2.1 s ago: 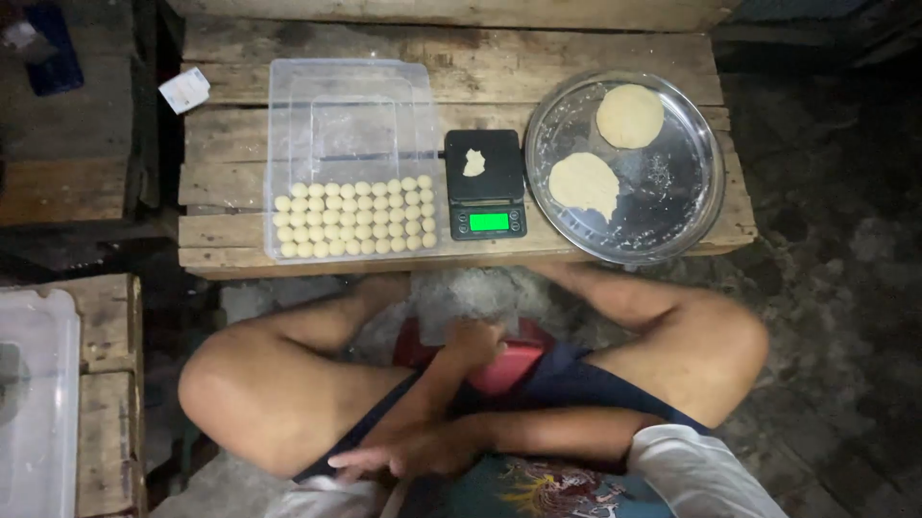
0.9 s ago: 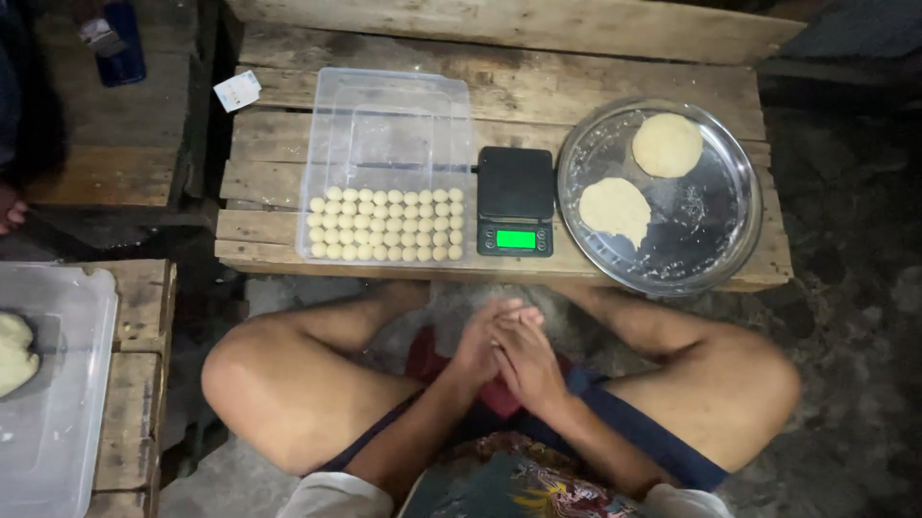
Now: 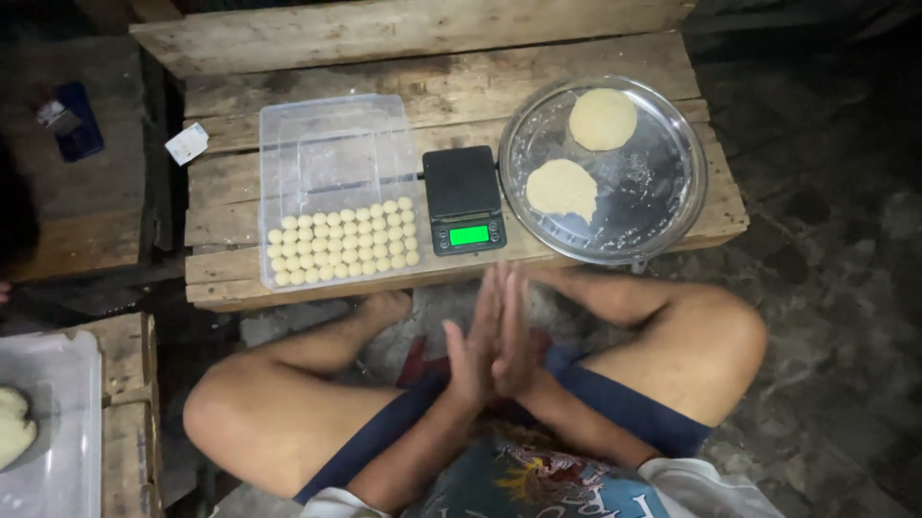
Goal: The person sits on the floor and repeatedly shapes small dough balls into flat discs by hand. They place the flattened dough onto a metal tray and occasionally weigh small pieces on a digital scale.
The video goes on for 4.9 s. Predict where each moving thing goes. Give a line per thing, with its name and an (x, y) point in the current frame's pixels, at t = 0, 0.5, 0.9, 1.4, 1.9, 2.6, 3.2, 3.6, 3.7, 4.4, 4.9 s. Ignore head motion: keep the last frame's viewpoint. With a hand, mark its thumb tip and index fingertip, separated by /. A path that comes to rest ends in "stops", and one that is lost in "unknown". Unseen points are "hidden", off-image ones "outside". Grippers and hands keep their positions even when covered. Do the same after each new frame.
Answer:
small dough piece: hidden hidden hidden hidden hidden hidden hidden hidden hidden (269, 264) (255, 211)
left hand: (449, 327)/(491, 275) (445, 323)/(487, 279) (493, 331)/(517, 293) (531, 344)/(544, 308) (508, 335)/(501, 287) (502, 319)/(505, 287) (498, 316)/(498, 282) (491, 305)/(493, 281) (487, 309)/(489, 288) (286, 259)/(287, 262) (261, 213)/(255, 207)
right hand: (484, 401)/(487, 302) (497, 403)/(507, 315) (512, 421)/(515, 325) (539, 364)/(597, 297) (544, 373)/(599, 297) (524, 381)/(565, 291) (501, 362)/(529, 282) (464, 383)/(483, 302) (457, 393)/(462, 317) (463, 336)/(465, 293) (456, 327)/(450, 295)

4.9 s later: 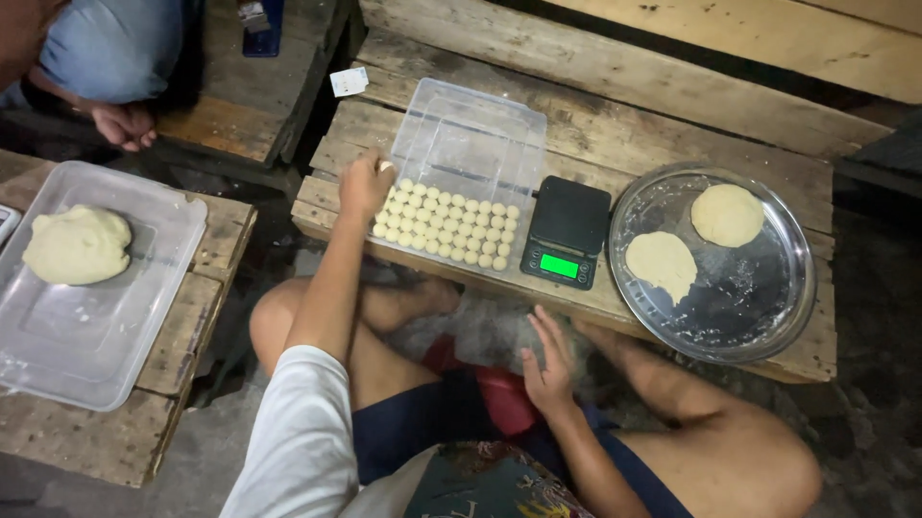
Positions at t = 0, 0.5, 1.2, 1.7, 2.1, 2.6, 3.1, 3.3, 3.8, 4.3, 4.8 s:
small dough piece: (385, 165) (389, 173) (394, 183) stops
irregular lump of dough: (661, 263) (661, 263) (661, 263) (664, 263) (680, 265) (675, 270) (653, 274) (667, 292) (644, 279) (704, 279) (705, 296)
left hand: (390, 170)/(386, 163) (413, 190)/(402, 172) (543, 318)/(552, 300) (643, 327)/(653, 316) (642, 326)/(649, 317) (645, 328)/(649, 316) (651, 338)/(652, 309) (652, 337)/(653, 307) (649, 334)/(648, 314) (651, 332)/(646, 314) (559, 476)/(559, 446)
right hand: (526, 347)/(532, 316) (524, 348)/(531, 314) (663, 293)/(696, 273) (625, 249)/(645, 228) (639, 253)/(649, 246) (662, 284)/(683, 285) (651, 268)/(668, 256) (664, 306)/(677, 304) (640, 262)/(652, 271) (725, 259)/(725, 263) (695, 288)/(717, 294)

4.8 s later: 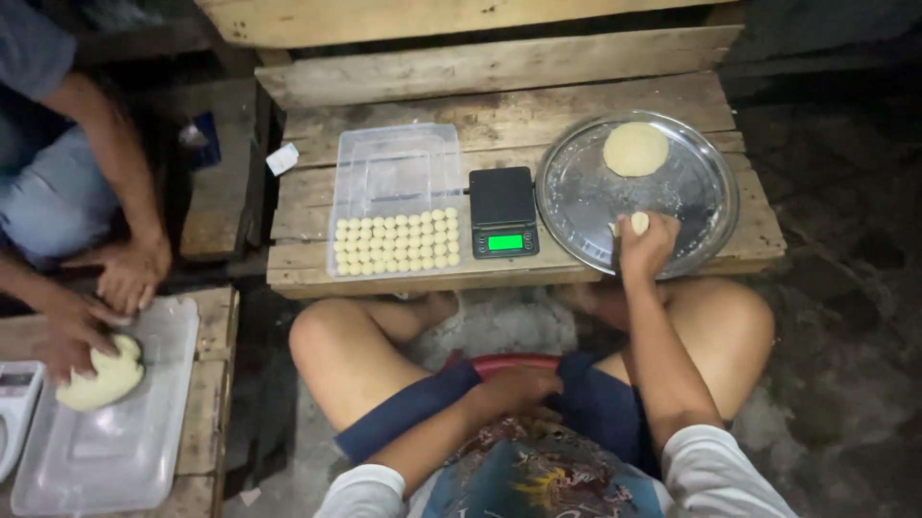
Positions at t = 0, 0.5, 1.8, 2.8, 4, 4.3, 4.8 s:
irregular lump of dough: (637, 224) (637, 229) (627, 227) (621, 223) (615, 225) (614, 231) (602, 215)
left hand: (559, 423)/(554, 398) (569, 380)/(560, 376) (601, 303)/(607, 258) (601, 272)/(606, 258) stops
right hand: (618, 220)/(637, 217) (646, 215)/(673, 198) (635, 227)/(625, 214) (624, 222)/(621, 205) (609, 240)/(618, 209) (598, 239)/(622, 214) (609, 207)/(601, 194)

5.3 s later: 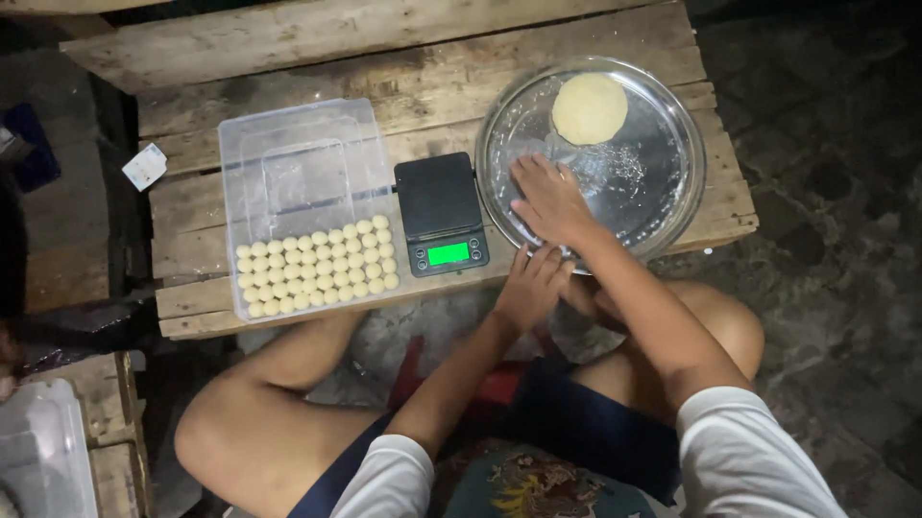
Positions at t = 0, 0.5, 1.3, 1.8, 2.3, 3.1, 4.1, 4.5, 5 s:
irregular lump of dough: (569, 201) (573, 189) hidden hidden (565, 230) hidden hidden (527, 187) (557, 214)
left hand: (563, 280)/(572, 263) (562, 275)/(575, 256) (557, 303)/(568, 265) (564, 284)/(569, 259) (556, 300)/(565, 263) (559, 304)/(563, 263) (557, 307)/(558, 271) (555, 299)/(564, 259) (552, 287)/(563, 260)
right hand: (508, 201)/(510, 164) (583, 171)/(576, 161) (498, 218)/(507, 156) (525, 205)/(530, 171) (568, 254)/(562, 215) (497, 153)/(508, 128) (500, 152)/(503, 124) (509, 190)/(511, 158) (547, 237)/(560, 214)

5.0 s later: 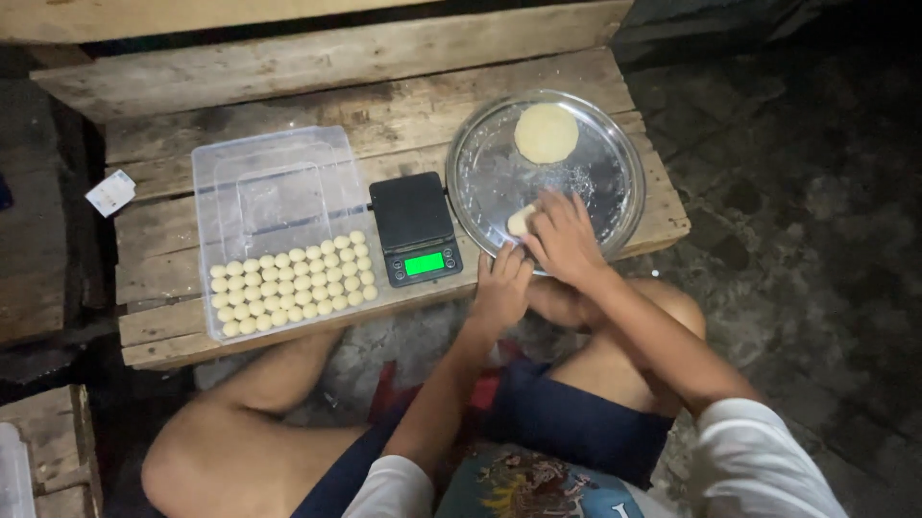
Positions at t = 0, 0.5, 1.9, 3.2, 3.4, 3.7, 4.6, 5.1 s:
irregular lump of dough: (524, 220) (527, 188) (527, 219) (526, 232) (525, 214) (513, 197) (547, 233) (523, 196)
left hand: (525, 288)/(532, 262) (521, 283)/(525, 275) (523, 305)/(533, 266) (536, 307)/(532, 264) (537, 305)/(532, 262) (535, 304)/(525, 266) (524, 294)/(531, 261) (515, 267)/(495, 251)
right hand: (517, 241)/(527, 221) (456, 164)/(470, 133) (482, 201)/(479, 163) (512, 232)/(518, 197) (485, 206)/(487, 170) (476, 168)/(481, 144) (534, 256)/(547, 224) (506, 194)/(535, 172)

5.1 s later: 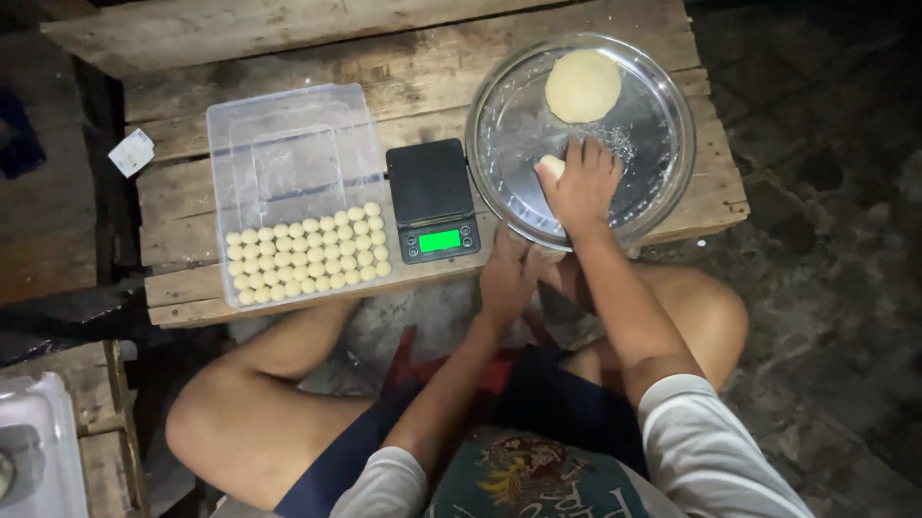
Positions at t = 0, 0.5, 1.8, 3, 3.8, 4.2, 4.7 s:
irregular lump of dough: (556, 168) (573, 198) (595, 178) (568, 182) (575, 193) (572, 182) (583, 203)
left hand: (540, 249)/(519, 230) (538, 232)/(531, 209) (567, 249)/(561, 233) (556, 250)/(554, 235) stops
right hand: (538, 165)/(572, 141) (561, 204)/(577, 189) (505, 157)/(527, 130) (560, 176)/(577, 142) (564, 190)/(596, 157) (567, 173)/(595, 147) (561, 230)/(576, 190)

